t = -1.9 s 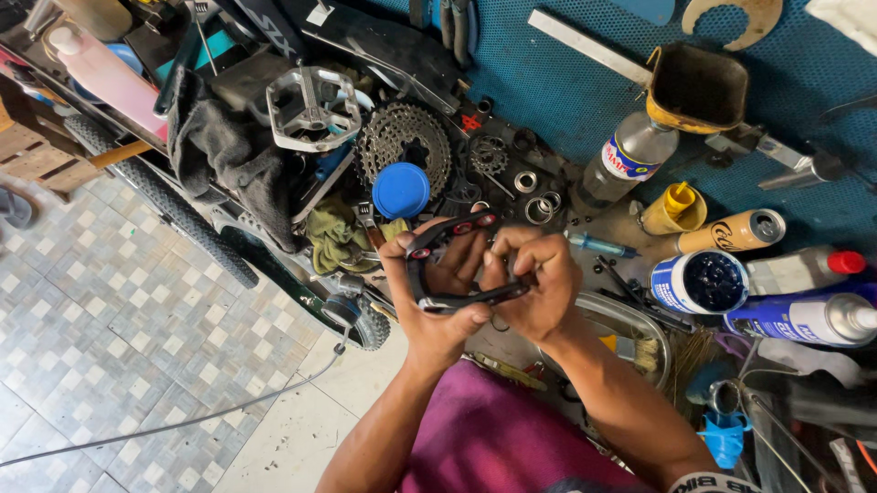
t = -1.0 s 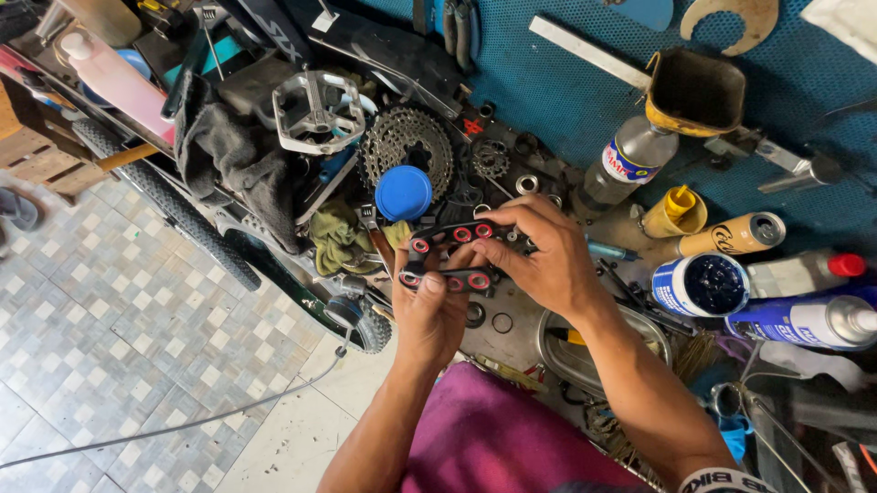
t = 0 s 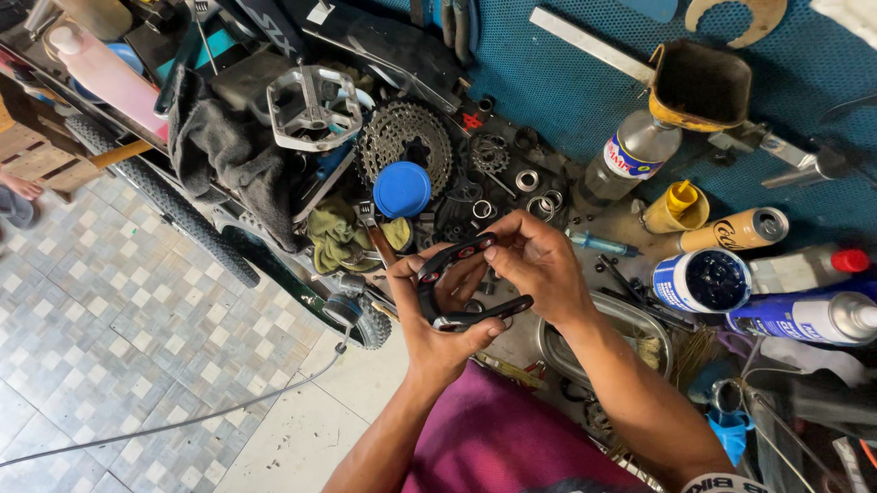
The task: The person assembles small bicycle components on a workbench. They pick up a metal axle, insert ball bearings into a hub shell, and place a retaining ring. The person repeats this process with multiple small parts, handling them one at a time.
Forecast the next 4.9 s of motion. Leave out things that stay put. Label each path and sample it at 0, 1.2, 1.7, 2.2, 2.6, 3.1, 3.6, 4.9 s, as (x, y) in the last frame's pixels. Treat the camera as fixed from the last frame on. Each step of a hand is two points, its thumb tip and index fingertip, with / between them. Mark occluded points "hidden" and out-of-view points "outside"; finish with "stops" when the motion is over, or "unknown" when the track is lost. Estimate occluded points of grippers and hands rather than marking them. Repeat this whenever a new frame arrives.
black U-shaped suspension link with red bearings: (463, 285) (458, 222) (455, 221) (456, 221) (446, 218) stops
left hand: (495, 329)/(429, 263) (501, 215)/(476, 167) (457, 230)/(490, 200) (455, 235)/(468, 200) (441, 243)/(439, 215) (433, 255)/(428, 239) (434, 259)/(430, 243) (437, 262)/(432, 247)
right hand: (489, 251)/(486, 241) (598, 250)/(600, 238) (571, 255)/(573, 243) (534, 217)/(535, 205) (488, 193)/(488, 188) (489, 191)/(475, 181) (494, 191)/(487, 189) (474, 205)/(478, 182)

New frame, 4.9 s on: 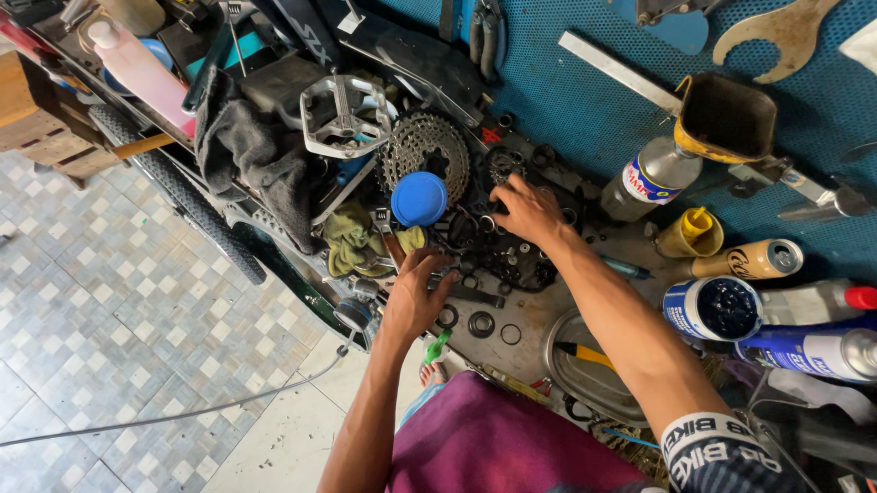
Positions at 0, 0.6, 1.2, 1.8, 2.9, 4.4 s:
silver metal bearing ring: (488, 223) (490, 224) (491, 226) (543, 232) (552, 243) (578, 275)
left hand: (454, 276)/(450, 260) (450, 277)/(446, 259) (461, 273)/(458, 257) (525, 261)/(525, 212) (539, 249)/(547, 222) (575, 285)/(584, 255)
right hand: (491, 221)/(496, 198) (495, 218)/(497, 211) (501, 222)/(500, 217) (573, 230)/(557, 233) (595, 306)/(608, 306) (708, 347)/(724, 337)

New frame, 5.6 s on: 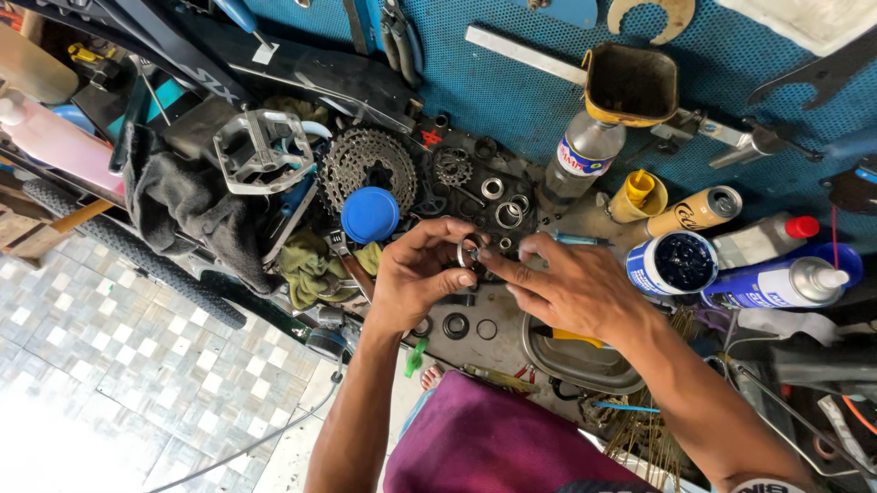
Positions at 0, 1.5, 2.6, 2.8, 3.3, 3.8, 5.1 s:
silver metal bearing ring: (469, 253) (477, 253) (459, 250) (465, 251) (469, 251) (466, 248) (455, 216)
left hand: (470, 278)/(465, 229) (474, 276)/(465, 236) (449, 260)/(459, 224) (458, 266)/(460, 225) (467, 271)/(469, 227) (464, 274)/(463, 224) (453, 234)/(451, 199)
right hand: (514, 292)/(482, 258) (566, 247)/(486, 254) (517, 283)/(485, 249) (522, 281)/(483, 262) (533, 273)/(491, 256) (519, 322)/(484, 260) (499, 275)/(467, 236)

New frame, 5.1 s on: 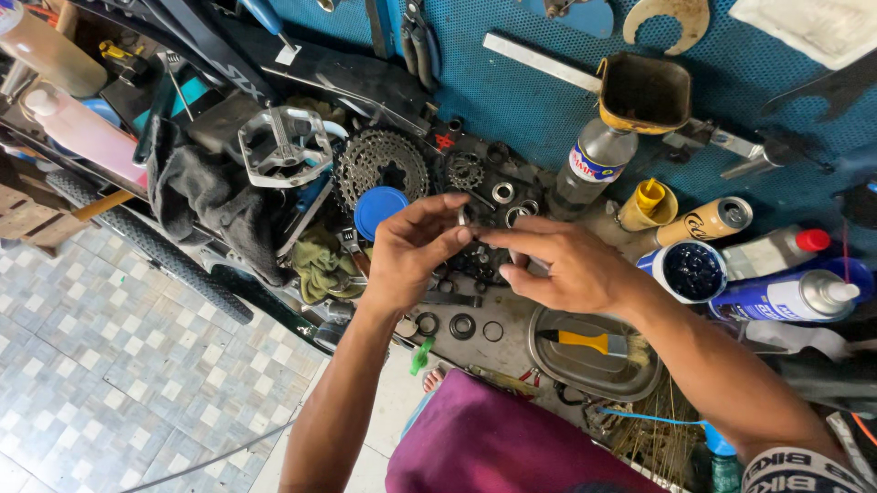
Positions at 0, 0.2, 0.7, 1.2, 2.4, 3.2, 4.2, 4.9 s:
silver metal bearing ring: (466, 216) (449, 208) (434, 248) (433, 246) (432, 235) (441, 232) (433, 232) (447, 269)
left hand: (463, 233)/(462, 201) (448, 219)/(445, 193) (422, 254)/(427, 236) (420, 251)/(426, 232) (425, 246)/(429, 221) (448, 251)/(438, 206) (429, 245)/(430, 217) (441, 276)/(444, 255)
right hand: (507, 276)/(477, 236) (522, 249)/(496, 225) (474, 223)/(473, 215) (472, 206)/(477, 199) (440, 230)/(440, 218) (483, 241)/(463, 210) (557, 231)/(549, 204) (487, 249)/(490, 237)

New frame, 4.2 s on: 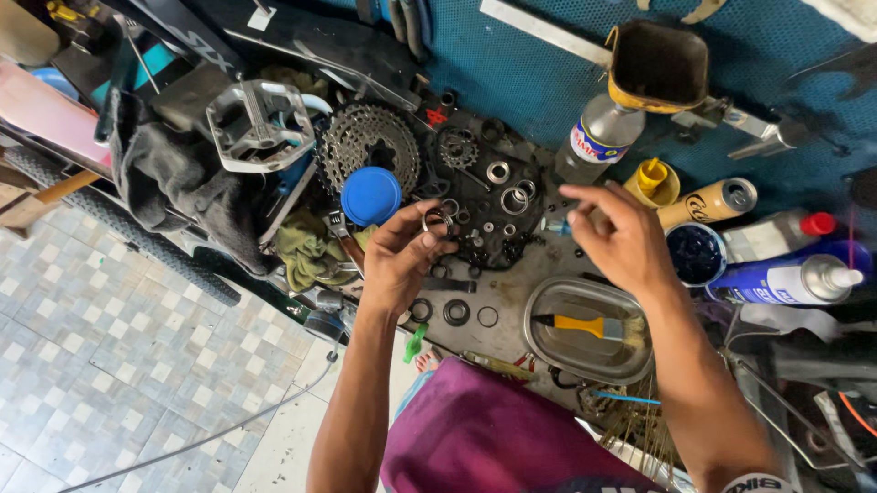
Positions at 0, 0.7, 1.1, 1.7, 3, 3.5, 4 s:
silver metal bearing ring: (436, 222) (449, 259) (447, 255) stops
left hand: (431, 237)/(432, 205) (443, 267)/(447, 243) (440, 263)/(444, 241) (437, 265)/(441, 242) (436, 263)/(444, 239) (436, 263)/(443, 240) (425, 260)/(444, 231)
right hand: (569, 221)/(561, 192) (490, 234)/(493, 221) (499, 244)/(504, 238) (488, 227)/(498, 222) (490, 225)/(500, 218) (493, 227)/(501, 219) (485, 236)/(486, 225)

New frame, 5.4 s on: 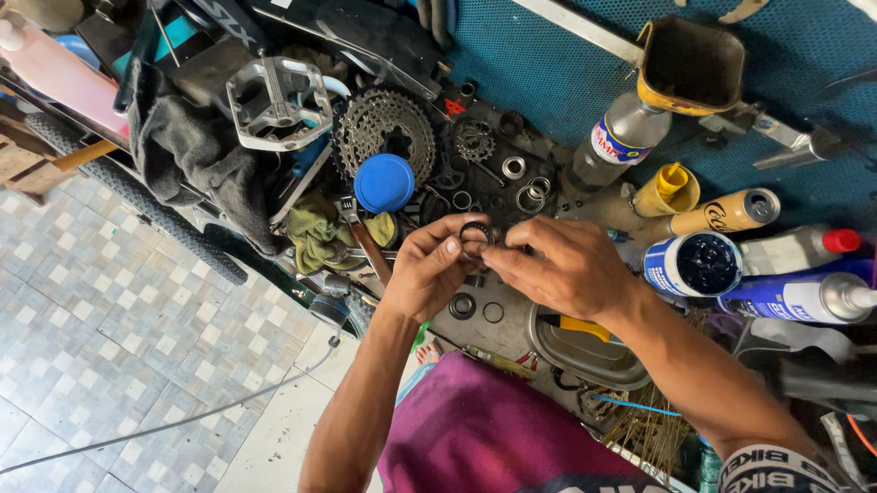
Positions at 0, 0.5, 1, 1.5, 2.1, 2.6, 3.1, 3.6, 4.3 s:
silver metal bearing ring: (476, 238) (497, 191) (443, 202) (431, 222) (439, 231) (442, 239) (446, 253) (456, 254) (459, 250)
left hand: (455, 238)/(481, 216) (486, 206)/(500, 166) (434, 206)/(444, 180) (423, 227)/(431, 203) (432, 238)/(441, 211) (434, 248)/(442, 218) (445, 276)/(445, 230) (454, 281)/(457, 230) (454, 272)/(467, 225)
right hand: (494, 268)/(485, 254) (513, 224)/(514, 209) (498, 231)/(497, 213) (492, 210)/(495, 201) (496, 205)/(495, 186) (487, 228)/(492, 222) (489, 229)/(497, 216) (496, 215)/(501, 207) (481, 270)/(476, 253)

